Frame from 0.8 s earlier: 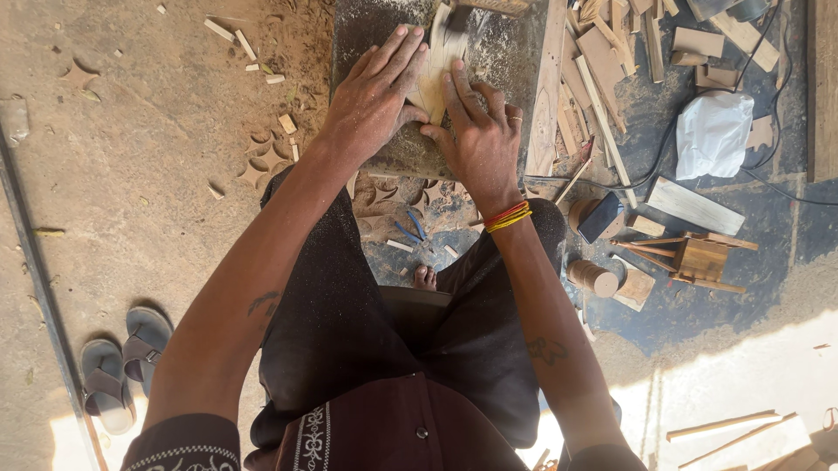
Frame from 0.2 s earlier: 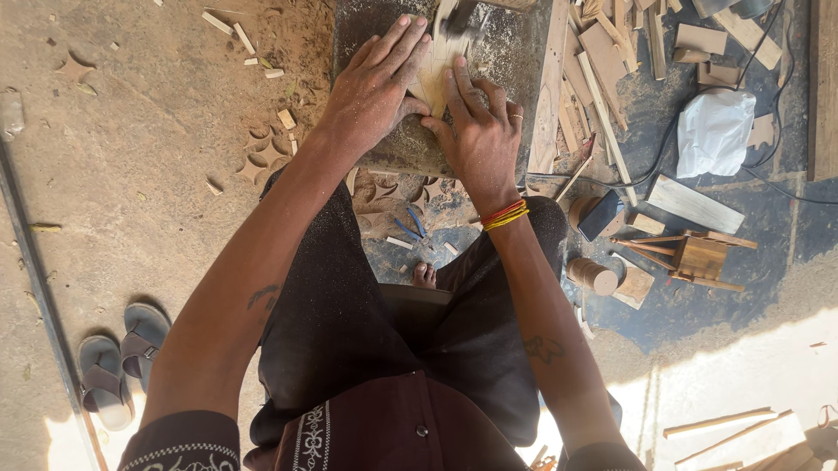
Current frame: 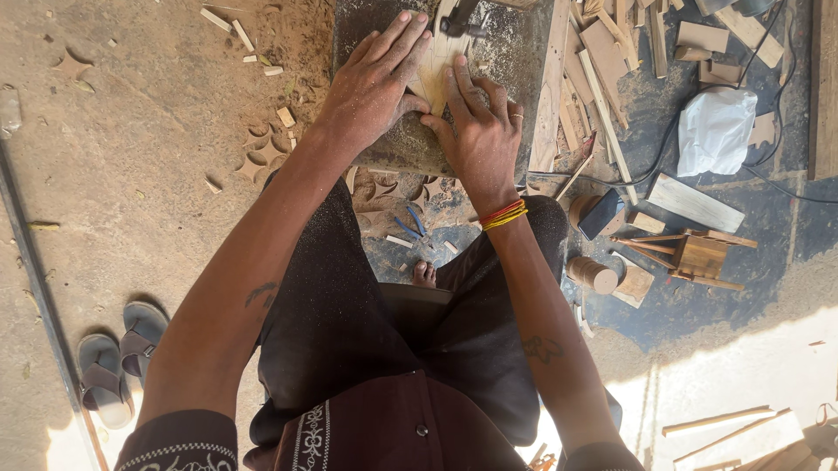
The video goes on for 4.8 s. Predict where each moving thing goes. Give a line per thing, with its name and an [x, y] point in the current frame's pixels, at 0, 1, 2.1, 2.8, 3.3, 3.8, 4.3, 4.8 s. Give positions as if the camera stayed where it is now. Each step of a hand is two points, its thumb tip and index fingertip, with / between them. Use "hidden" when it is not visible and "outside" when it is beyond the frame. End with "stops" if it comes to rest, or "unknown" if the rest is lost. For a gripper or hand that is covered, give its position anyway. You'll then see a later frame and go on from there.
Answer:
left hand: [424, 109]/[428, 34] [425, 101]/[427, 31] [420, 101]/[424, 26] [423, 101]/[425, 23] [440, 108]/[430, 29] [436, 103]/[427, 36] [441, 106]/[426, 48] [441, 114]/[428, 54]
right hand: [422, 124]/[448, 72] [423, 114]/[448, 70] [421, 111]/[448, 67] [422, 109]/[448, 66] [435, 110]/[457, 69] unknown

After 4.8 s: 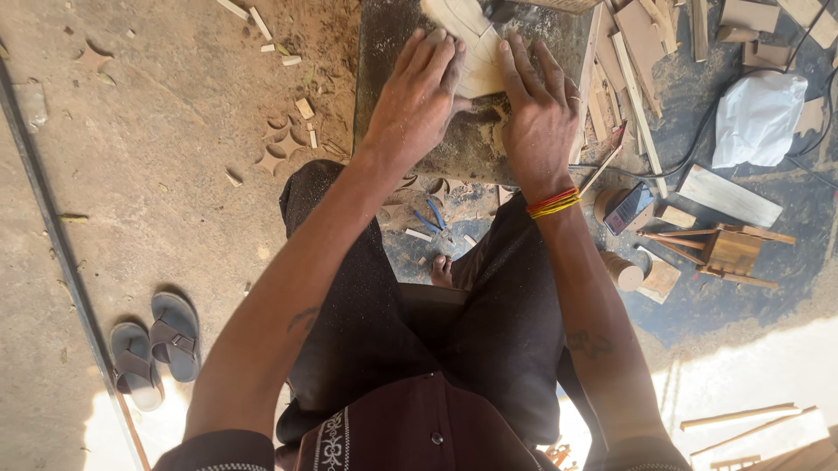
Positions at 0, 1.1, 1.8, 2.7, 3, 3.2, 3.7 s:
left hand: [467, 107]/[455, 43] [458, 106]/[461, 63] [458, 100]/[462, 56] [462, 96]/[463, 52] [467, 95]/[463, 47] [446, 83]/[462, 45] [454, 50]/[471, 13]
right hand: [522, 87]/[506, 47] [471, 101]/[510, 37] [474, 99]/[507, 32] [470, 93]/[509, 27] [481, 78]/[511, 32] [483, 77]/[495, 47] [469, 89]/[495, 49]

